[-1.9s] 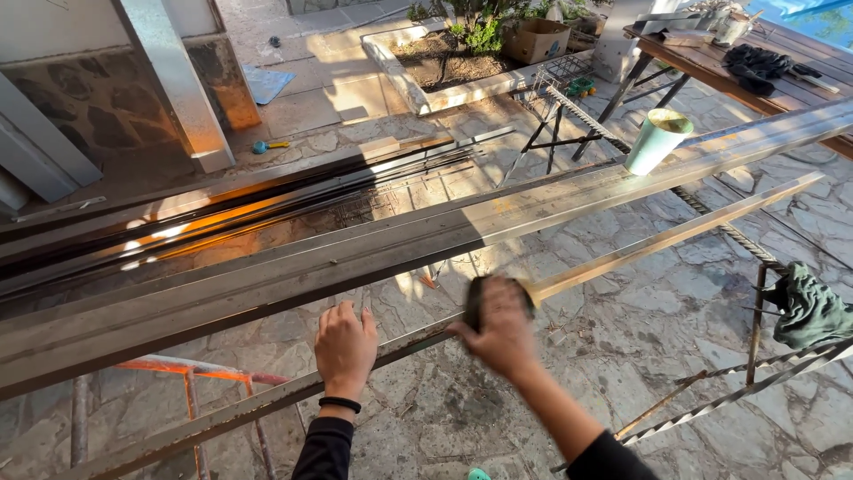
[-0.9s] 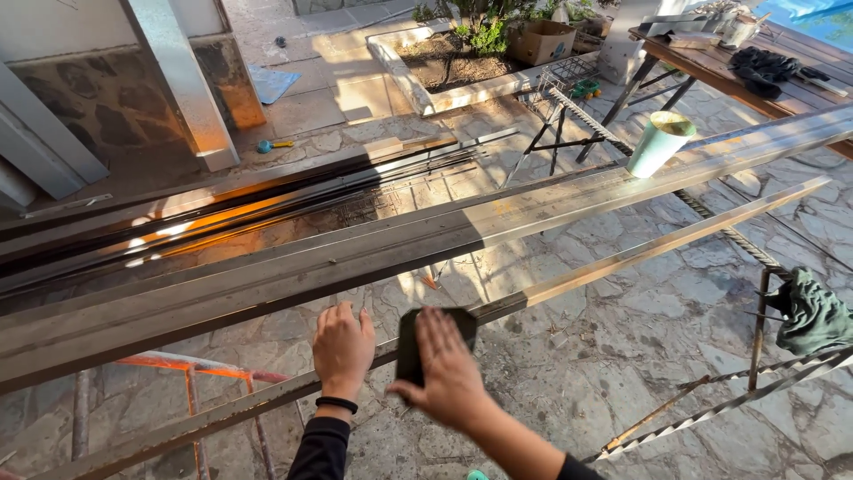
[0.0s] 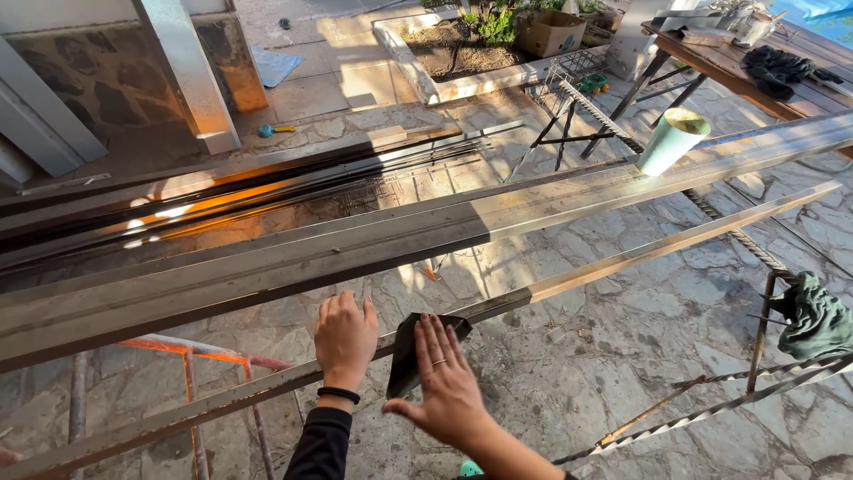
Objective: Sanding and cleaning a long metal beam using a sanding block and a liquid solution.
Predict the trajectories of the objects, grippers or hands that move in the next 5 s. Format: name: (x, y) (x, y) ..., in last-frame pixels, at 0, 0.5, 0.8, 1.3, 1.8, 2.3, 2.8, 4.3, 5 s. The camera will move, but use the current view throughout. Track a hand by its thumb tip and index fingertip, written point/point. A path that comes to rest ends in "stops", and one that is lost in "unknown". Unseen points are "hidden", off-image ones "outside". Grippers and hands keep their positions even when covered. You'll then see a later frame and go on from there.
dark sandpaper sheet: (424, 349) (490, 318) (443, 342) (434, 340) (458, 329) (443, 339) (466, 324) (475, 297) (497, 301)
right hand: (400, 392)/(437, 317) (450, 354)/(496, 300) (419, 379)/(457, 312) (399, 386)/(428, 311) (422, 373)/(457, 302) (412, 372)/(443, 303) (432, 360)/(468, 302) (424, 318)/(462, 279) (447, 330)/(489, 281)

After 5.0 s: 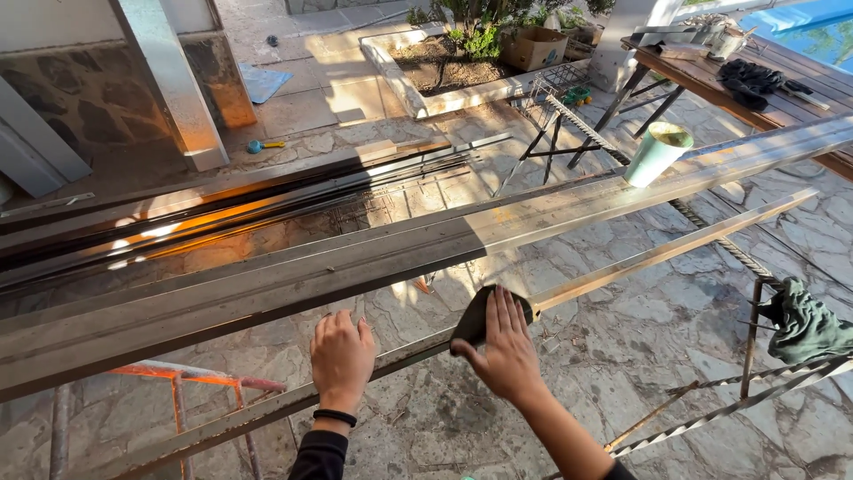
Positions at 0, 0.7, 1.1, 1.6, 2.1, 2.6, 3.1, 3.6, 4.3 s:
dark sandpaper sheet: (492, 316) (477, 330) (482, 320) (461, 325) (490, 325) (546, 291) (537, 305) (545, 307) (500, 313)
left hand: (363, 322)/(352, 318) (362, 322)/(348, 317) (361, 321)/(347, 317) (361, 322)/(346, 317) (362, 323)/(347, 318) (360, 325)/(343, 319) (358, 324)/(339, 320) (354, 323)/(332, 319) (357, 324)/(340, 323)
right hand: (443, 348)/(483, 296) (434, 366)/(472, 303) (432, 356)/(470, 297) (422, 364)/(459, 298) (453, 355)/(490, 296) (499, 301)/(537, 269) (500, 315)/(536, 272) (519, 333)/(549, 279) (453, 354)/(486, 292)

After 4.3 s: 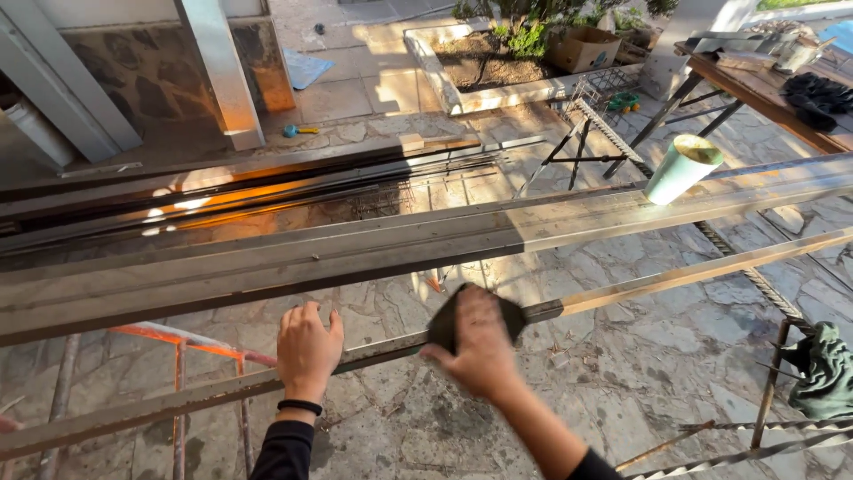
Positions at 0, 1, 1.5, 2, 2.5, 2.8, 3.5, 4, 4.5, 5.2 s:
dark sandpaper sheet: (475, 320) (457, 323) (424, 351) (450, 322) (421, 323) (443, 318) (449, 322) (411, 358) (436, 337) (428, 335)
right hand: (418, 356)/(464, 296) (399, 362)/(455, 303) (374, 392)/(420, 315) (393, 355)/(436, 295) (367, 360)/(415, 298) (384, 350)/(433, 293) (389, 357)/(440, 297) (364, 405)/(408, 324) (382, 394)/(428, 317) (379, 385)/(421, 311)

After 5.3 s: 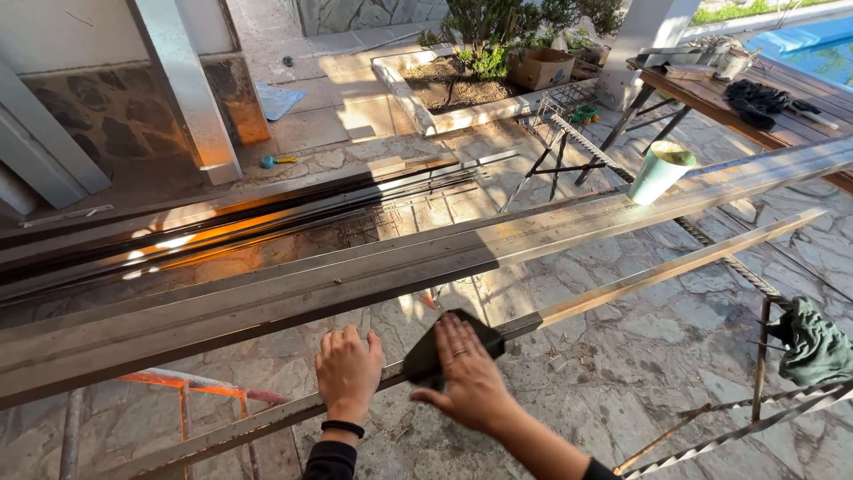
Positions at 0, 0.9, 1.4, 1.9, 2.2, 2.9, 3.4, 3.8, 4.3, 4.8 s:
dark sandpaper sheet: (452, 348) (464, 359) (458, 346) (471, 365) (462, 364) (476, 359) (502, 338) (475, 341) (443, 383) (464, 341)
right hand: (408, 402)/(438, 329) (433, 404)/(456, 331) (420, 402)/(450, 327) (445, 409)/(475, 335) (437, 408)/(467, 333) (450, 397)/(478, 327) (465, 384)/(494, 321) (436, 395)/(466, 324) (427, 437)/(444, 349) (421, 394)/(454, 322)

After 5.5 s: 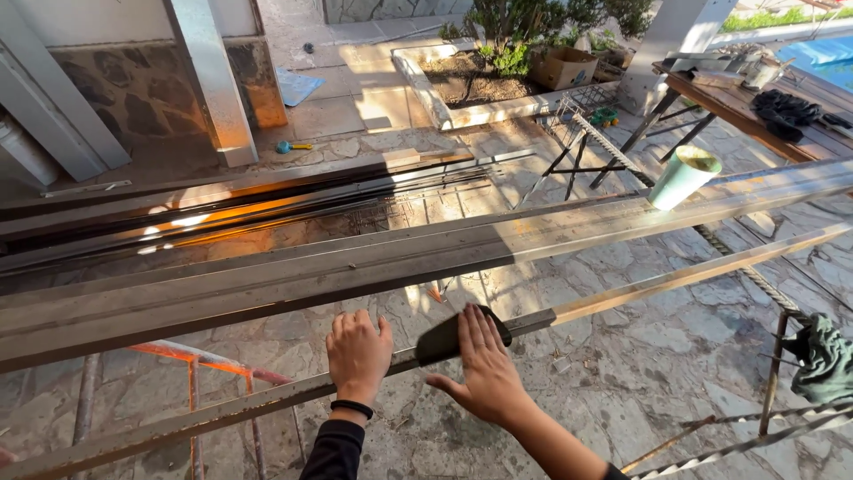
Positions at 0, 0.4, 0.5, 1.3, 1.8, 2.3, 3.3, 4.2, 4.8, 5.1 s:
dark sandpaper sheet: (462, 335) (463, 341) (446, 360) (466, 339) (494, 343) (460, 350) (455, 354) (518, 323) (500, 343) (496, 338)
right hand: (422, 384)/(458, 316) (419, 366)/(458, 305) (413, 388)/(447, 318) (434, 369)/(465, 309) (447, 341)/(489, 295) (413, 393)/(438, 323) (400, 406)/(435, 328) (458, 375)/(496, 310) (439, 391)/(480, 322) (434, 390)/(477, 319)

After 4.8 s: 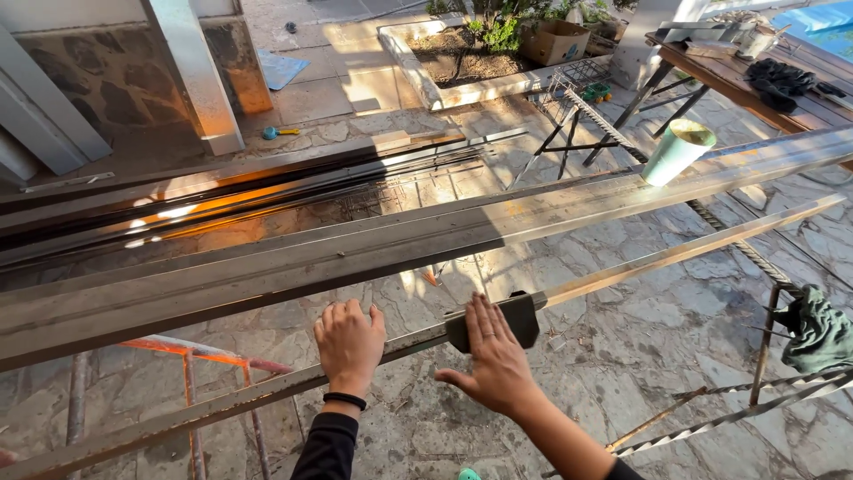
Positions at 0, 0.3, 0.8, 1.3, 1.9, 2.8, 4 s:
dark sandpaper sheet: (493, 324) (489, 319) (509, 311) (546, 298) (546, 303) (452, 336) (488, 321)
right hand: (433, 375)/(472, 304) (428, 373)/(469, 301) (460, 372)/(497, 300) (480, 336)/(525, 283) (470, 347)/(520, 290) (411, 404)/(449, 326) (457, 374)/(485, 300)

